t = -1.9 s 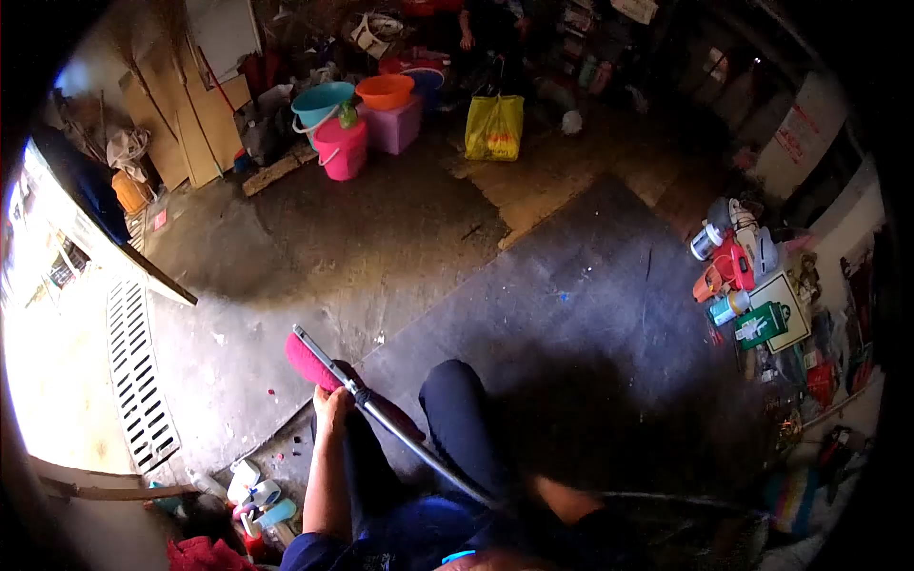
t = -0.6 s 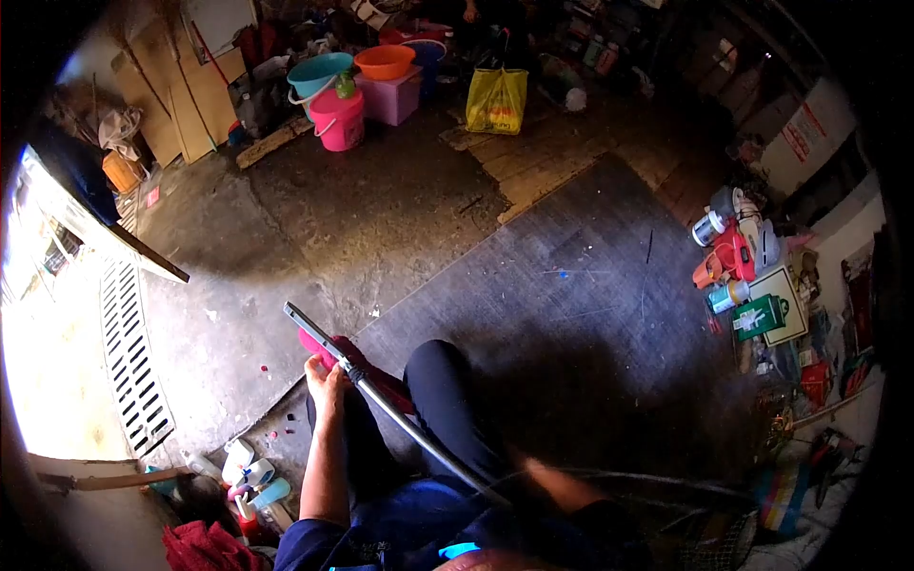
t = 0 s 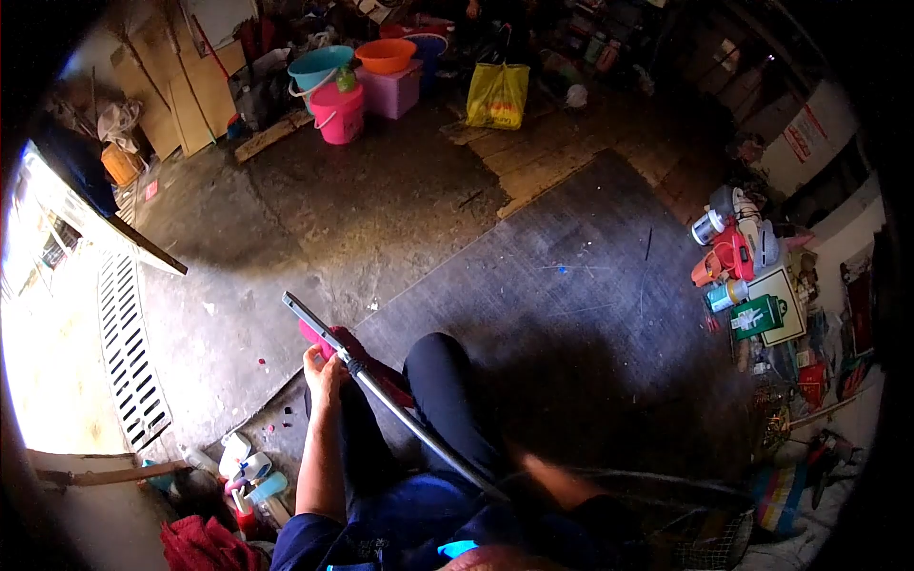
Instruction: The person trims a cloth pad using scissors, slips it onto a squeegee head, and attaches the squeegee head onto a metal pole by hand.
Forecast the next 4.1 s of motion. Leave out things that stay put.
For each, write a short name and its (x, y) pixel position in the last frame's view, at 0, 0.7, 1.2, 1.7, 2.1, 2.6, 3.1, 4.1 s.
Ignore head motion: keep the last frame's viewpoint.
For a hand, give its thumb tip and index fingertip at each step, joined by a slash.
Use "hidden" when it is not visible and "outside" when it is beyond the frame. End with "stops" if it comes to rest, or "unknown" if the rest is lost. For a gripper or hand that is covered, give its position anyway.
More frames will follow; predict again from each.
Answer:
pink cloth pad: (337, 345) (327, 340) (337, 348) (332, 346) (334, 342) (357, 352) (344, 346) (327, 356)
left hand: (336, 353)/(321, 345) (342, 351)/(327, 342) (352, 364)/(345, 360) (342, 359)/(343, 360) (345, 360)/(334, 355) (354, 364)/(338, 363) (353, 359)/(341, 343) (346, 382)/(334, 375)
right hand: (464, 424)/(461, 423) (382, 398)/(376, 386) (370, 411)/(366, 398) (326, 393)/(327, 389) (323, 389)/(325, 384) (312, 407)/(311, 399) (409, 416)/(408, 403) (392, 422)/(394, 398)

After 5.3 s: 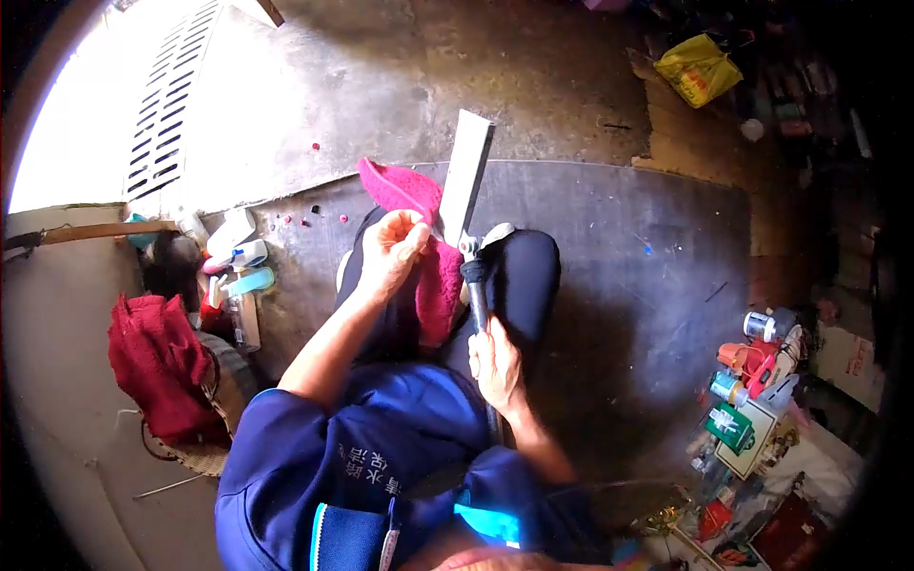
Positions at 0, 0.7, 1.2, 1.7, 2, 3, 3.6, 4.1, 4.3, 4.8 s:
metal pole with squeegee head: (480, 311) (483, 310) (500, 299) (447, 300) (435, 300) (450, 287) (432, 281) (462, 294) (467, 298) (490, 308)
pink cloth pad: (428, 240) (438, 252) (447, 222) (444, 212) (441, 197) (443, 180) (434, 180) (427, 209) (422, 239) (428, 236)
large scissors: hidden hidden hidden (518, 354) (515, 348) hidden hidden hidden (565, 304) (518, 325)
left hand: (424, 226)/(424, 223) (425, 219)/(419, 222) (440, 211)/(429, 215) (436, 216)/(431, 215) (427, 212)/(417, 211) (435, 216)/(417, 197) (413, 222)/(409, 213) (419, 227)/(404, 235) (410, 226)/(396, 236) (377, 199)/(389, 214)
right hand: (482, 334)/(472, 322) (478, 332)/(497, 301) (506, 332)/(523, 309) (488, 361)/(482, 351) (509, 339)/(500, 350) (497, 324)/(498, 334) (501, 300)/(503, 310) (532, 309)/(535, 311) (559, 302)/(559, 291) (542, 348)/(498, 328)

